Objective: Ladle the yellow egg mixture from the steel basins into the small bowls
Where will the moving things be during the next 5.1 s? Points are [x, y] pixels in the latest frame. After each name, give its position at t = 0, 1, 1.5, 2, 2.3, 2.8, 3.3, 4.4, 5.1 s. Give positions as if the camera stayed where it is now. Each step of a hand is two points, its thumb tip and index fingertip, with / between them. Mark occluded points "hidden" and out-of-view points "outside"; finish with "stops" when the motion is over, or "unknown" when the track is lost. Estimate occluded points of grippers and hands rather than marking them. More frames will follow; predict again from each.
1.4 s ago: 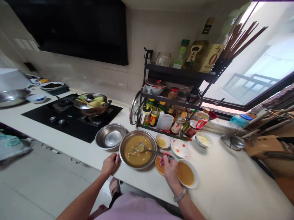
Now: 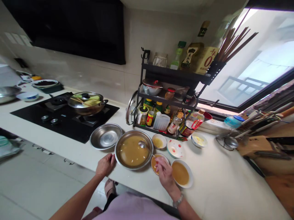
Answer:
metal ladle with dark handle: hidden [166, 152] [173, 149] [154, 152] [151, 153] [160, 154] [174, 148] [156, 151] [171, 148]

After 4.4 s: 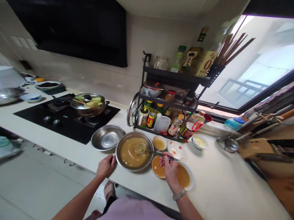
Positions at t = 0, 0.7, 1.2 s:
metal ladle with dark handle: [157, 153] [172, 149] [175, 149]
right hand: [164, 154]/[164, 153] [182, 152]/[181, 152] [179, 160]/[177, 156]

